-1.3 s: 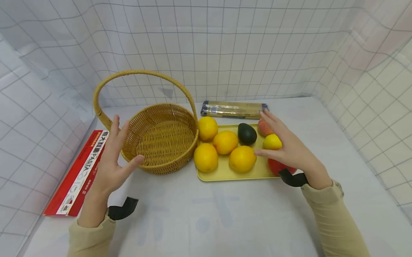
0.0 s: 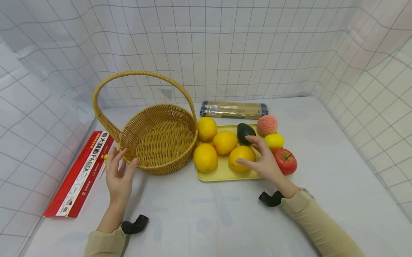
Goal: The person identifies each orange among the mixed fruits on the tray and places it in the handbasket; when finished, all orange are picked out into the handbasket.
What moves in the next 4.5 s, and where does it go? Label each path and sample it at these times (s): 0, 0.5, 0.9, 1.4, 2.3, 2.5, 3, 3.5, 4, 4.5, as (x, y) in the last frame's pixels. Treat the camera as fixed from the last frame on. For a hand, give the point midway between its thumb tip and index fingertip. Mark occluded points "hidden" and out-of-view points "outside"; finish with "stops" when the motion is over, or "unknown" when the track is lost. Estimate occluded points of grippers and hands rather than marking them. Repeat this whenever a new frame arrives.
orange: (241, 158) (241, 158) (241, 158) (242, 158) (237, 149) (224, 137) (175, 127) (154, 138) (159, 149) (159, 148)
right hand: (236, 149) (234, 152) (233, 153) (232, 155) (229, 146) (216, 135) (165, 124) (144, 138) (147, 140) (184, 119)

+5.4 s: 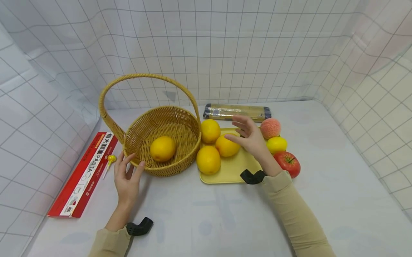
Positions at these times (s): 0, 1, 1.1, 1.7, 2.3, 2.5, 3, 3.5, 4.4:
orange: (227, 146) (227, 146) (227, 146) (227, 146) (229, 145) (229, 145) (229, 145) (225, 130) (180, 136)
right hand: (224, 127) (221, 133) (220, 133) (219, 137) (218, 139) (218, 139) (218, 139) (215, 123) (168, 133)

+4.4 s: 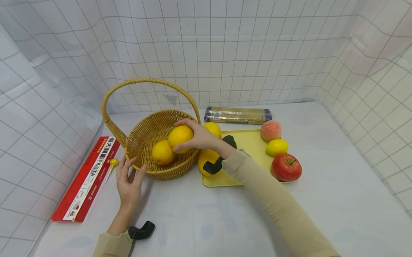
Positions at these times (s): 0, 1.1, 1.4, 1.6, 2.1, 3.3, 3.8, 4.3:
orange: (181, 138) (182, 153) stops
right hand: (169, 136) (191, 124) (205, 121) (209, 126) (211, 143) (206, 159) (205, 161) (204, 162)

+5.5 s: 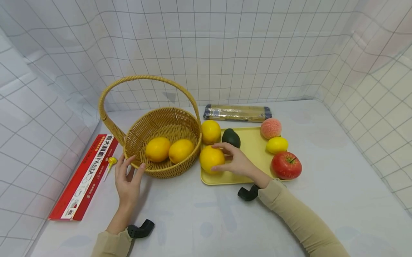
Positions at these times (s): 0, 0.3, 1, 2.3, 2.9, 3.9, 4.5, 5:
orange: (212, 160) (209, 146) (176, 132) (150, 133) stops
right hand: (206, 157) (204, 143) (169, 129) (199, 114) (204, 114) (202, 126) stops

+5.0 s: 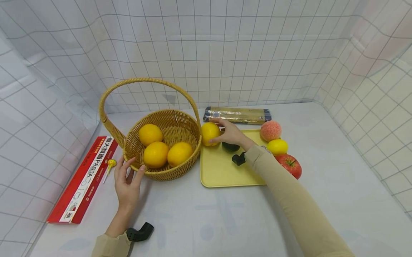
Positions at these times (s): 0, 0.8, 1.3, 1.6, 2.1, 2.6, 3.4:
orange: (210, 134) (211, 134) (214, 129) (217, 112) (195, 101) (167, 128) (176, 134)
right hand: (203, 131) (203, 131) (207, 125) (213, 110) (195, 97) (162, 125) (169, 135)

